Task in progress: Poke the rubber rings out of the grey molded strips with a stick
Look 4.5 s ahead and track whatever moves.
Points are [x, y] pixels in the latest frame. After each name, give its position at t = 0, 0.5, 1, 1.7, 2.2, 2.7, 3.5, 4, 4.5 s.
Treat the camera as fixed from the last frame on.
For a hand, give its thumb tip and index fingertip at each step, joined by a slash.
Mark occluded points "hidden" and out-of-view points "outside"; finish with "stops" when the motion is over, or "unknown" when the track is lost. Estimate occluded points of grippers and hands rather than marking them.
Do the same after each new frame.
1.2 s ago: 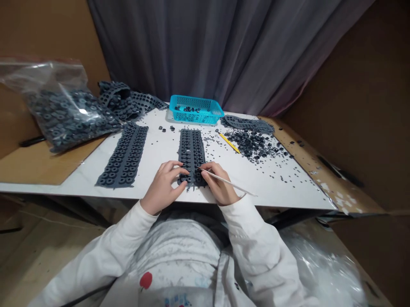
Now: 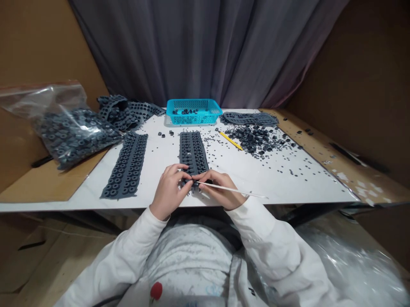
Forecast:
thin white stick: [231, 189] [235, 191] [237, 191] [238, 191] [237, 189] [237, 188] [238, 187] [245, 194] [247, 209]
left hand: [190, 179]/[191, 181] [192, 176]/[193, 178] [192, 175]/[194, 178] [192, 175]/[193, 178] [192, 176]/[193, 179] [192, 176]/[193, 179] [188, 184]/[192, 181] [191, 191]/[190, 189] [184, 194]/[186, 194]
right hand: [199, 185]/[201, 185] [202, 183]/[203, 183] [204, 182]/[205, 183] [204, 181]/[205, 182] [204, 180]/[205, 180] [203, 182]/[205, 183] [206, 176]/[207, 177] [211, 185]/[211, 186] [210, 194]/[210, 197]

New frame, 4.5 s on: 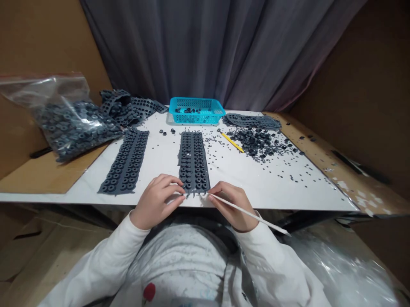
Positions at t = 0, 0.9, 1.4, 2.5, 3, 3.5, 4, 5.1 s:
thin white stick: [246, 212] [223, 194] [224, 203] [224, 201] [223, 201] [227, 194] [243, 187] [226, 204]
left hand: [183, 193]/[185, 193] [187, 183]/[188, 184] [186, 183]/[187, 185] [186, 184]/[185, 186] [185, 184]/[186, 186] [186, 185]/[187, 185] [185, 187]/[188, 183] [187, 180]/[188, 183]
right hand: [209, 195]/[209, 197] [194, 188]/[195, 188] [194, 190]/[192, 189] [192, 191]/[191, 192] [192, 191]/[190, 191] [196, 186]/[195, 186] [217, 174]/[215, 176] [195, 191]/[196, 191]

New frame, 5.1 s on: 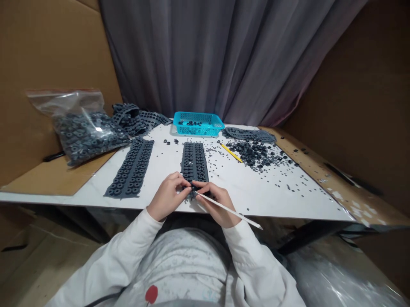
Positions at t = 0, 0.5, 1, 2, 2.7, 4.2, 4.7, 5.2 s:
thin white stick: [227, 209] [233, 207] [235, 210] [237, 203] [224, 187] [222, 197] [227, 166] [225, 168]
left hand: [189, 186]/[190, 189] [195, 181]/[195, 184] [196, 179]/[196, 183] [188, 190]/[191, 187] [183, 200]/[191, 193] [176, 205]/[189, 199] [176, 206]/[189, 199] [179, 195]/[186, 185]
right hand: [197, 196]/[198, 196] [204, 189]/[205, 190] [206, 188]/[206, 189] [207, 187]/[207, 187] [197, 188]/[197, 189] [195, 184]/[193, 187] [207, 160]/[207, 161] [202, 170]/[202, 171]

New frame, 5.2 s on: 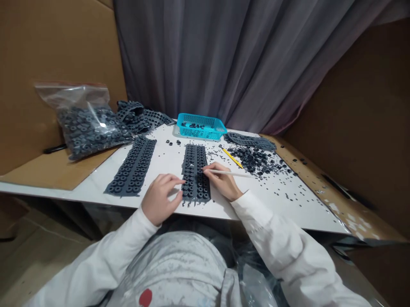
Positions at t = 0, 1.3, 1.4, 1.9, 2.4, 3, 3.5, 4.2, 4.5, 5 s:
thin white stick: [227, 173] [223, 183] [223, 184] [223, 186] [224, 190] [226, 180] [224, 185] [223, 191] [224, 191] [226, 185]
left hand: [180, 197]/[187, 188] [189, 183]/[190, 185] [189, 183]/[189, 184] [189, 183]/[190, 185] [189, 183]/[189, 184] [188, 183]/[190, 182] [188, 184]/[190, 183] [189, 181]/[189, 185] [190, 181]/[189, 185] [187, 185]/[189, 185]
right hand: [204, 173]/[204, 174] [199, 186]/[197, 186] [199, 186]/[197, 186] [198, 185]/[197, 187] [199, 184]/[196, 188] [202, 179]/[201, 178] [198, 186]/[198, 185] [198, 187]/[198, 187] [198, 186]/[198, 188] [201, 184]/[202, 185]

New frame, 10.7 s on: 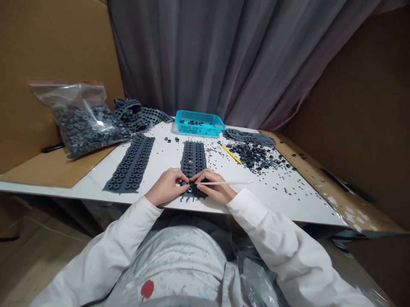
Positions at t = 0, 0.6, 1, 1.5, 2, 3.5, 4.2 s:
thin white stick: [224, 183] [223, 181] [222, 186] [222, 192] [236, 176] [254, 196] [251, 220]
grey molded strip of rubber rings: [193, 168] [194, 168] [194, 168] [194, 168] [194, 168] [197, 173] [195, 186]
left hand: [188, 185]/[189, 184] [188, 185]/[189, 185] [188, 184]/[188, 186] [187, 184]/[188, 185] [181, 178]/[181, 177] [191, 177]/[184, 169] [196, 196]/[196, 187]
right hand: [198, 185]/[198, 187] [197, 186]/[197, 187] [196, 186]/[195, 187] [195, 187]/[193, 188] [211, 167]/[210, 168] [224, 176]/[207, 161] [208, 204]/[207, 202]

